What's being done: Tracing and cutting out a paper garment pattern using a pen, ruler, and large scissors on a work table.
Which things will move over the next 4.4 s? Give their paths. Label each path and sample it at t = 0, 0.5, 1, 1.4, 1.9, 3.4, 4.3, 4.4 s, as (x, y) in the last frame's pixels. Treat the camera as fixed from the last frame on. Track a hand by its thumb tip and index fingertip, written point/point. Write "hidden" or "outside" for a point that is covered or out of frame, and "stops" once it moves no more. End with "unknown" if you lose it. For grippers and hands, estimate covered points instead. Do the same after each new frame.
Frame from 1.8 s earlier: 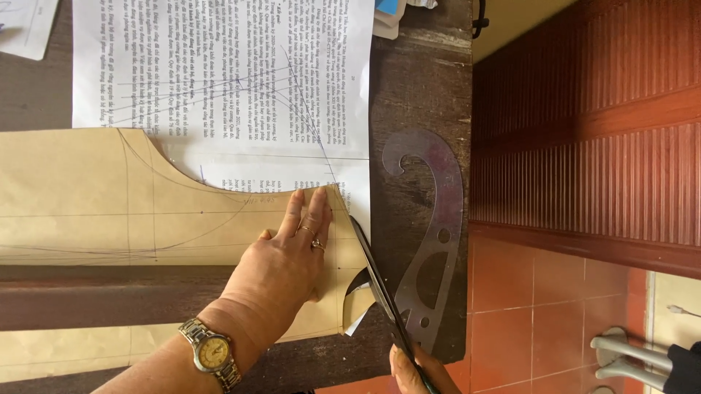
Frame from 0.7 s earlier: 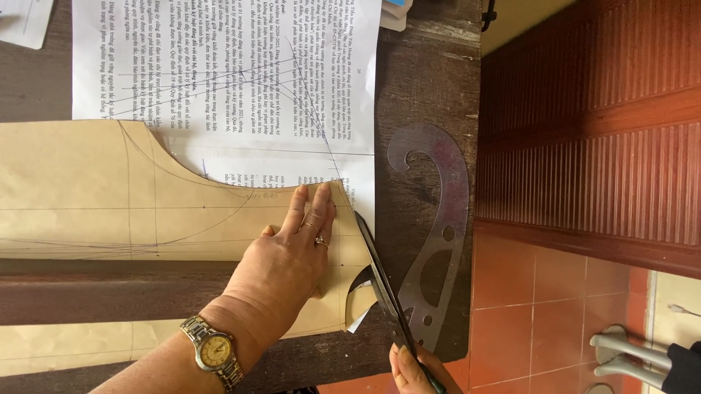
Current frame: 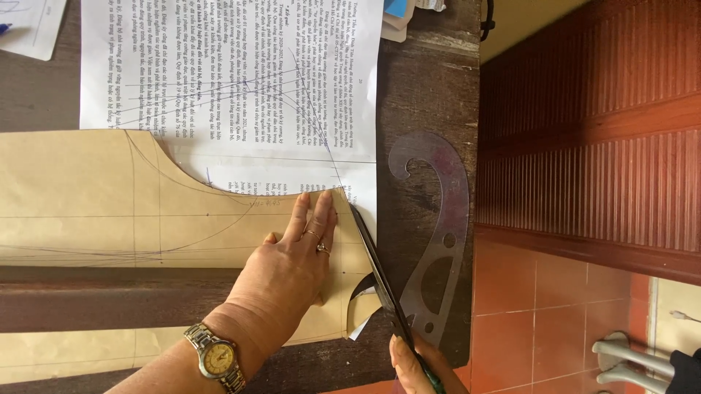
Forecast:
large scissors with green handles: (394, 306) (395, 308) (393, 308) (397, 313) (392, 321) (389, 313) (382, 296) (380, 291)
left hand: (316, 287)/(332, 214) (315, 286)/(332, 213) (313, 290)/(328, 225) (303, 273)/(312, 244) (282, 264)/(315, 239) (286, 261)/(309, 257) (274, 256)/(320, 229) (274, 251)/(317, 231)
right hand: (411, 330)/(395, 349) (421, 363)/(407, 335) (413, 345)/(384, 351) (398, 336)/(380, 348) (383, 338)/(377, 354) (414, 368)/(386, 325) (391, 340)/(384, 305) (404, 330)/(381, 305)

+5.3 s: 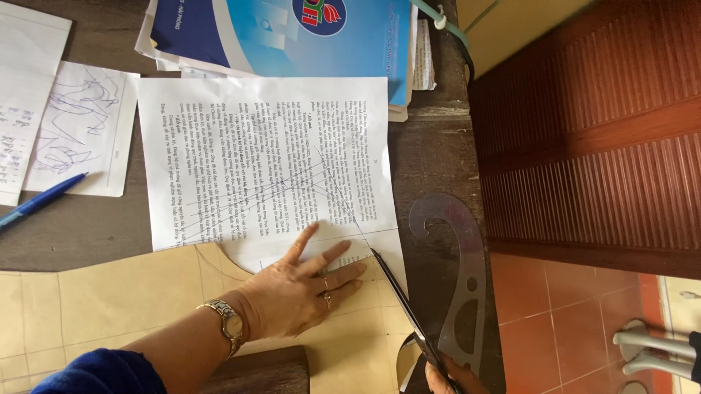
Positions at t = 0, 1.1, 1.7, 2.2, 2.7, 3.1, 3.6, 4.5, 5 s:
left hand: (307, 309)/(356, 291) (332, 320)/(358, 290) stops
right hand: (452, 357)/(441, 351) (432, 347)/(422, 378) outside/(426, 356) outside/(422, 351) (448, 383)/(434, 355) (449, 389)/(433, 353) outside/(429, 351) (444, 383)/(424, 348) (431, 351)/(421, 353)

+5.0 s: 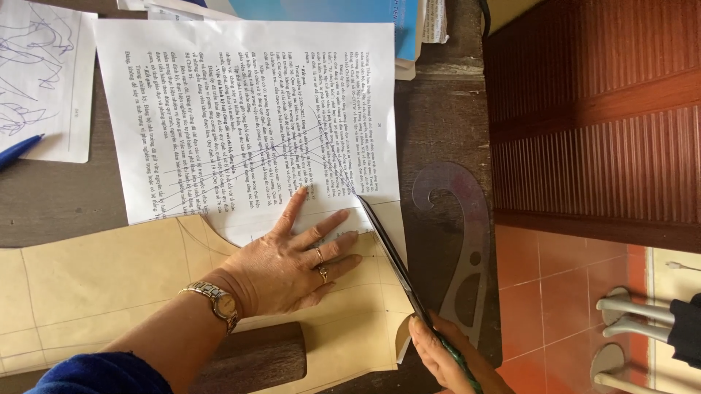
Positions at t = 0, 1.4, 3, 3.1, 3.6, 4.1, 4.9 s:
large scissors with green handles: (417, 306) (479, 380) (593, 291) (573, 282) (398, 233) (482, 213) (515, 270)
translucent pink French curve ruler: (468, 293) (468, 293) (481, 199) (430, 199) (292, 264) (295, 227) (295, 227)
small tan and white paper scrap: (402, 339) (402, 339) (402, 339) (402, 339) (402, 339) (396, 334) (419, 325)
left hand: (333, 295)/(361, 263) (296, 329)/(328, 292) (293, 371)/(310, 342) (250, 387)/(261, 358) outside (384, 381)/(383, 353) (417, 355)/(415, 335)
right hand: (430, 319)/(419, 321) outside (533, 313)/(541, 325) (519, 317)/(549, 320) (394, 274)/(412, 266) (480, 247)/(489, 243) (526, 300)/(532, 296)

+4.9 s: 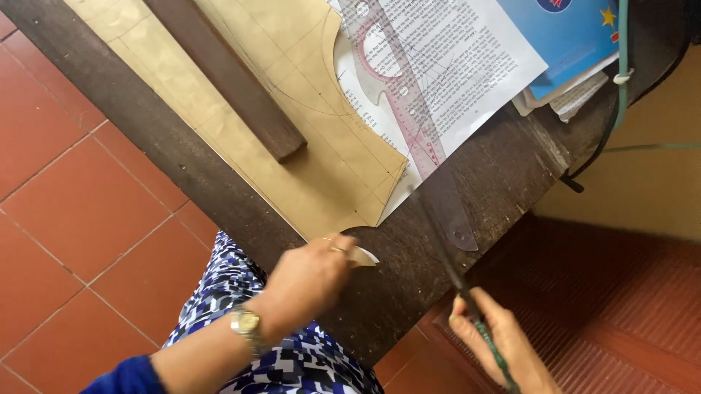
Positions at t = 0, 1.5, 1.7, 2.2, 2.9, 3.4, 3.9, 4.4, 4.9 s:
large scissors with green handles: (464, 293) (405, 315) (400, 308) (398, 308) (396, 308) (394, 308) (396, 316) stops
small tan and white paper scrap: (361, 257) (345, 277) stops
left hand: (340, 266)/(353, 255) (277, 240)/(295, 213) (279, 244)/(297, 217) (279, 246)/(298, 221) (279, 246)/(297, 221) (276, 248)/(297, 222) (270, 256)/(297, 223) (276, 246)/(298, 221) (275, 246)/(298, 221)
right hand: (450, 321)/(456, 326) (421, 331)/(401, 346) (415, 325)/(398, 330) (408, 329)/(409, 307) (406, 327)/(406, 307) (396, 325)/(401, 343) (404, 334)/(395, 328) (399, 334)/(403, 312) (399, 335)/(402, 312)

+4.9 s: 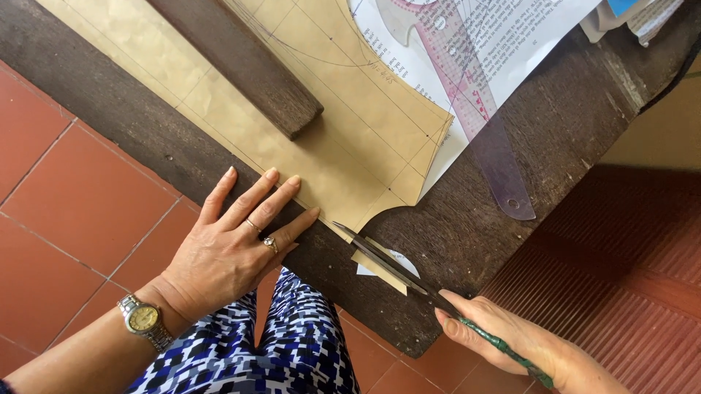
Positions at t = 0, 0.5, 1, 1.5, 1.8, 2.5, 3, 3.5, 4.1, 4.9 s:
large scissors with green handles: (435, 299) (434, 297) (434, 298) (434, 298) (435, 297) (432, 294) (431, 293) (426, 293) (421, 293) (413, 289)
left hand: (294, 243)/(318, 210) (294, 243)/(317, 209) (291, 244)/(316, 210) (292, 245)/(316, 210) (292, 245)/(316, 211) (294, 249)/(316, 211) (293, 245)/(315, 210) (279, 234)/(300, 193) (269, 228)/(297, 190) (271, 231)/(296, 193)
right hand: (448, 324)/(443, 292) (446, 325)/(441, 293) (445, 324)/(438, 294) (432, 321)/(456, 335) (434, 321)/(451, 322) (436, 319)/(440, 329) (429, 318)/(452, 334) (436, 319)/(421, 315) (438, 313)/(436, 302) (424, 315)/(397, 285)

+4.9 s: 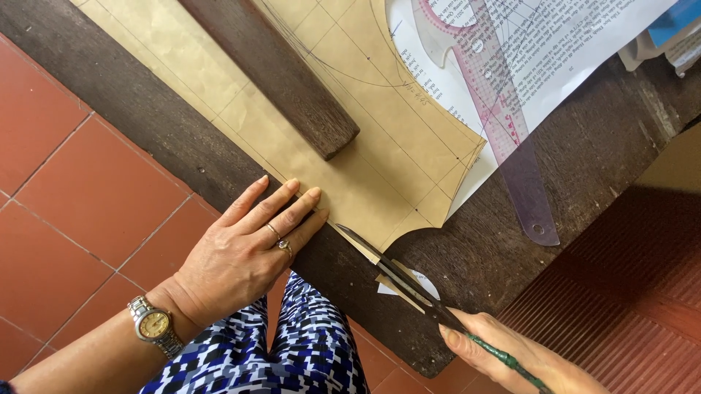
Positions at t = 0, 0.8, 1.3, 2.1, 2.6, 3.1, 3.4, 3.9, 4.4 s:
large scissors with green handles: (438, 312) (436, 313) (431, 307) (433, 309) (434, 311) (424, 304) (424, 303) (421, 302) (416, 298)
left hand: (301, 247)/(328, 211) (295, 243)/(326, 208) (293, 242)/(320, 204) (291, 241)/(321, 205) (283, 227)/(315, 194) (280, 218)/(308, 189) (279, 217)/(307, 188) (273, 215)/(302, 186) (276, 212)/(301, 185)
right hand: (450, 340)/(420, 305) (441, 336)/(416, 316) (437, 333)/(415, 313) (437, 333)/(416, 303) (437, 332)/(414, 332) (432, 334)/(413, 306) (431, 330)/(415, 295) (423, 326)/(407, 304) (414, 320)/(397, 297)

